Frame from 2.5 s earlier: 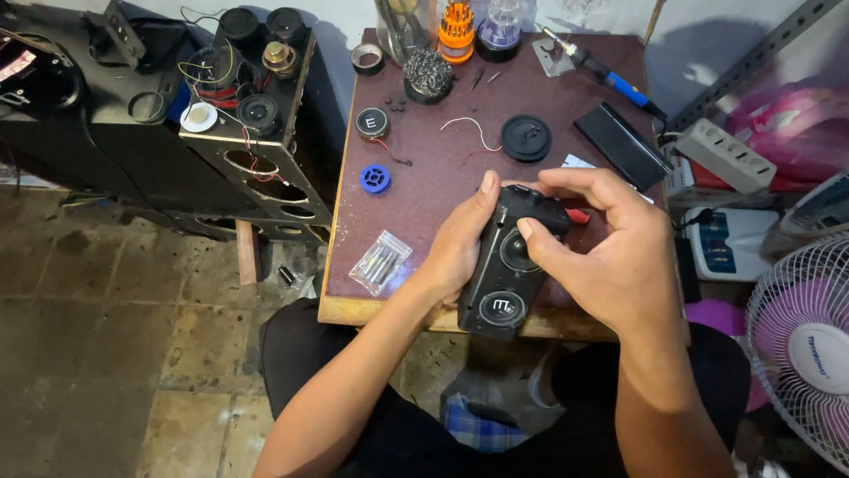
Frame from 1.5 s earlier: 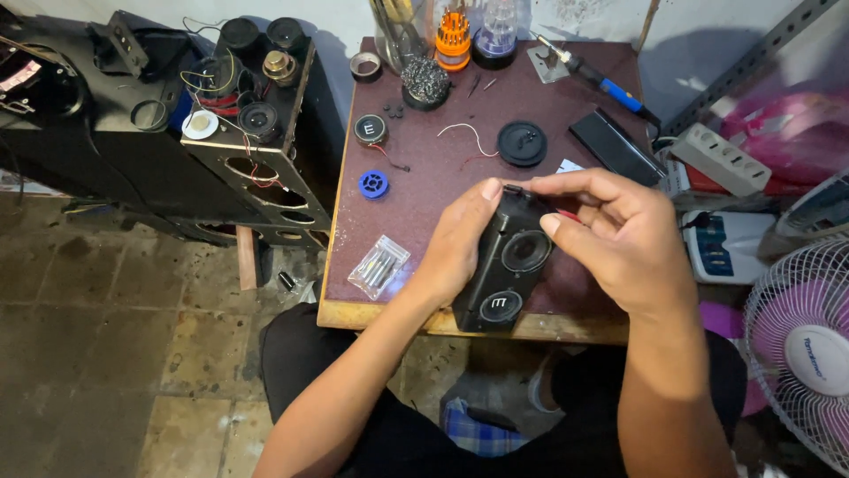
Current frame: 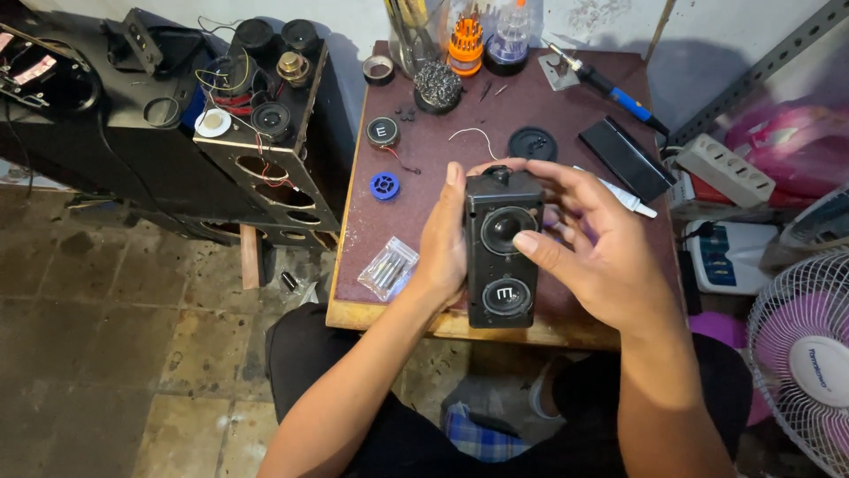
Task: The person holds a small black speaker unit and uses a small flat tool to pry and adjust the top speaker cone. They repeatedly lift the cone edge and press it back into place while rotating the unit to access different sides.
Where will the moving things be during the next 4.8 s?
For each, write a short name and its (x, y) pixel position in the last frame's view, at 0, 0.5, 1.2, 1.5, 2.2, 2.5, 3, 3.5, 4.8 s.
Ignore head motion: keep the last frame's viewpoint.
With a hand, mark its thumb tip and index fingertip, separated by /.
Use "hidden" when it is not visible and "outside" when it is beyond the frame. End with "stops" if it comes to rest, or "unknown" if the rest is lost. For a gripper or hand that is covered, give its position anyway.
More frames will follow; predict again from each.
small black speaker unit with strap: (503, 250) (508, 260) (510, 260) (511, 261) (517, 260) (518, 256) (519, 253) (519, 250) (506, 252)
left hand: (454, 165)/(521, 166) (465, 171)/(533, 174) (467, 171)/(531, 178) (470, 172)/(530, 181) (474, 174)/(533, 178) (477, 174)/(527, 175) (482, 181)/(527, 170) (482, 182)/(523, 168) (463, 160)/(520, 175)
right hand: (519, 239)/(528, 168) (565, 213)/(538, 180) (555, 214)/(529, 179) (552, 212)/(528, 179) (516, 235)/(524, 178) (515, 230)/(524, 175) (523, 230)/(528, 173) (524, 224)/(530, 173) (492, 238)/(508, 190)

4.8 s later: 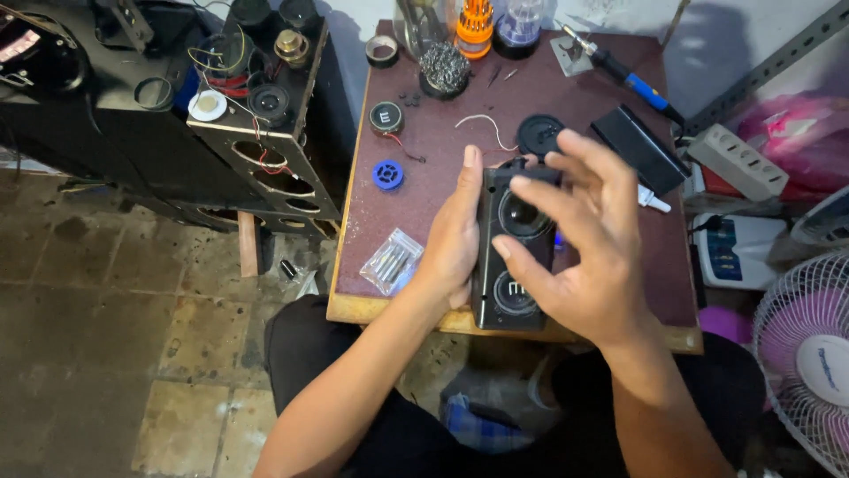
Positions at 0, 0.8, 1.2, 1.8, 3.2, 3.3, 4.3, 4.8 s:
small black speaker unit with strap: (515, 248) (521, 250) (520, 251) (521, 255) (526, 262) (524, 259) (545, 218) (563, 235)
left hand: (471, 150)/(530, 167) (486, 149)/(545, 173) (488, 147)/(552, 172) (491, 153)/(546, 186) (500, 160)/(543, 210) (498, 157)/(540, 207) (487, 138)/(520, 124) (534, 149)/(551, 144)
right hand: (502, 235)/(520, 184) (529, 245)/(525, 203) (527, 254)/(525, 208) (525, 259)/(525, 212) (537, 255)/(536, 210) (535, 251)/(536, 207) (552, 154)/(532, 132) (549, 165)/(539, 159)

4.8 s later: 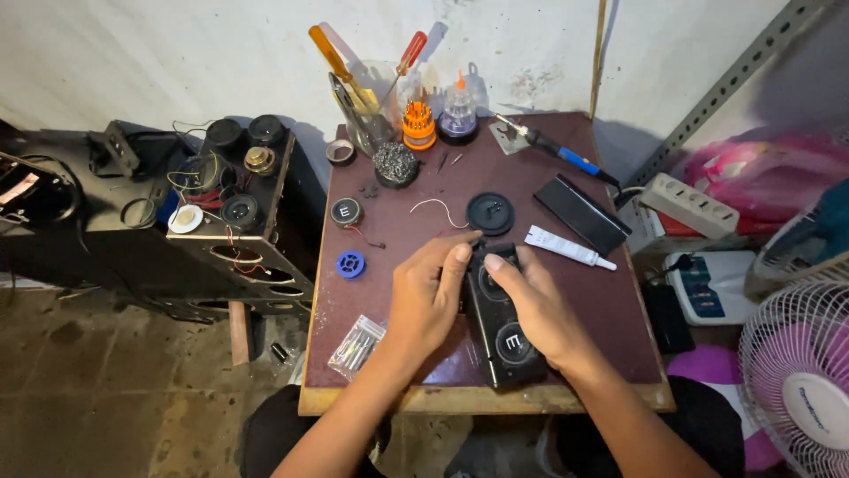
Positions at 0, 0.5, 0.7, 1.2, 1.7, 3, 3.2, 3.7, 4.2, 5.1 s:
left hand: (463, 242)/(480, 234) (466, 273)/(467, 246) (477, 278)/(476, 244) (475, 285)/(478, 253) (469, 294)/(477, 267) (459, 295)/(469, 276) (461, 295)/(471, 275) (459, 294)/(469, 277) (455, 296)/(467, 274) (465, 297)/(474, 268)
right hand: (479, 254)/(478, 243) (490, 268)/(500, 256) (485, 273)/(502, 248) (489, 279)/(506, 249) (489, 287)/(508, 249) (484, 294)/(503, 250) (484, 292)/(502, 250) (486, 290)/(500, 249) (490, 287)/(500, 249) (495, 288)/(502, 256)

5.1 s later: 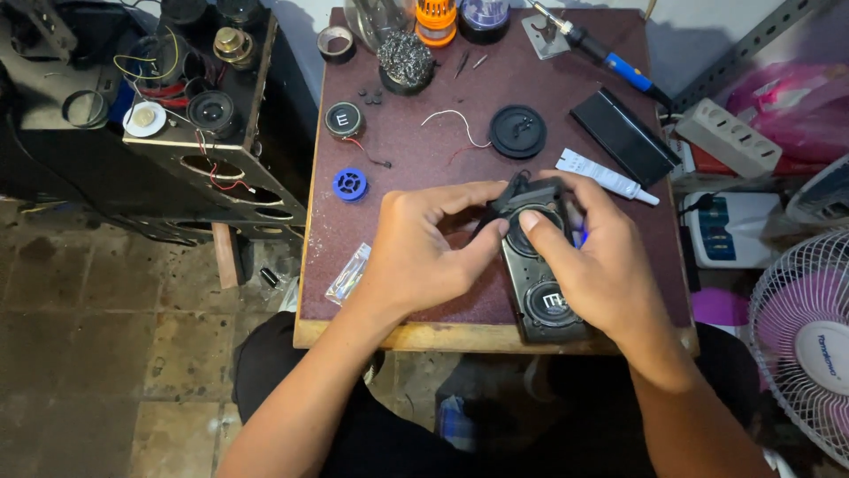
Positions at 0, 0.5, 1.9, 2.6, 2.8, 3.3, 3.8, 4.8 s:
small black speaker unit with strap: (541, 262) (536, 263) (535, 262) (539, 262) (539, 254) (510, 258) (400, 242) (423, 246)
small flat pale stick tool: hidden hidden hidden hidden hidden hidden (505, 195) (493, 179)
left hand: (498, 226)/(511, 191) (496, 227)/(508, 196) (498, 226)/(508, 181) (498, 227)/(507, 158) (479, 207)/(484, 142) (515, 229)/(525, 206) (373, 190)/(426, 192) (415, 204)/(419, 177)
right hand: (530, 218)/(538, 180) (522, 226)/(542, 181) (528, 217)/(548, 176) (535, 210)/(544, 178) (559, 192)/(546, 173) (571, 211)/(553, 180) (597, 178)/(595, 163) (499, 185)/(506, 182)

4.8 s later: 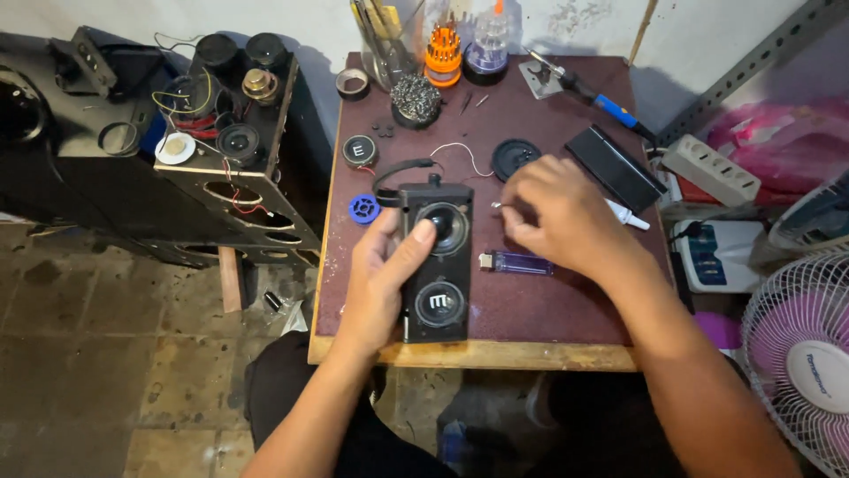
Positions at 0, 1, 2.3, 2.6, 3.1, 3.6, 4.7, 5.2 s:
small black speaker unit with strap: (436, 264) (494, 305) (487, 300) (485, 299) (486, 303) (489, 306) (494, 312) (499, 314)
small flat pale stick tool: (499, 204) (516, 245) (504, 244) (504, 248) (497, 251) (500, 254) (503, 252) (507, 256)
left hand: (431, 225)/(432, 203) (511, 282)/(506, 248) (508, 281)/(501, 246) (505, 280)/(501, 245) (506, 286)/(504, 251) (495, 286)/(505, 255) (495, 301)/(507, 270) (494, 309)/(515, 263)
right hand: (503, 210)/(509, 208) (535, 243)/(527, 242) (520, 242)/(519, 241) (522, 251)/(521, 247) (512, 260)/(511, 258) (537, 259)/(512, 256) (531, 266)/(518, 257) (539, 267)/(521, 257)

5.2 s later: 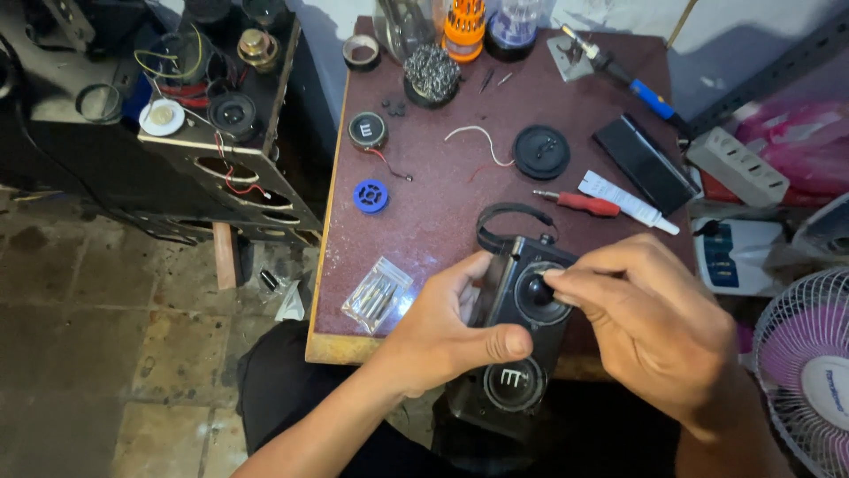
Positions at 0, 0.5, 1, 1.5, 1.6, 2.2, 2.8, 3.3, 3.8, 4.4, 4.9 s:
left hand: (524, 336)/(540, 272) (532, 361)/(546, 251) (520, 349)/(543, 283) (510, 333)/(547, 282) (513, 333)/(541, 285) (521, 350)/(541, 275) (525, 354)/(540, 275) (523, 361)/(542, 274) (523, 365)/(543, 274) (524, 367)/(539, 279) (523, 365)/(544, 272)
right hand: (572, 283)/(553, 271) (580, 301)/(558, 286) (577, 299)/(557, 284) (572, 293)/(555, 278) (573, 295)/(556, 279) (573, 293)/(560, 279) (575, 291)/(557, 286) (576, 299)/(555, 294) (576, 301)/(554, 295) (571, 300)/(564, 292) (577, 304)/(564, 292)

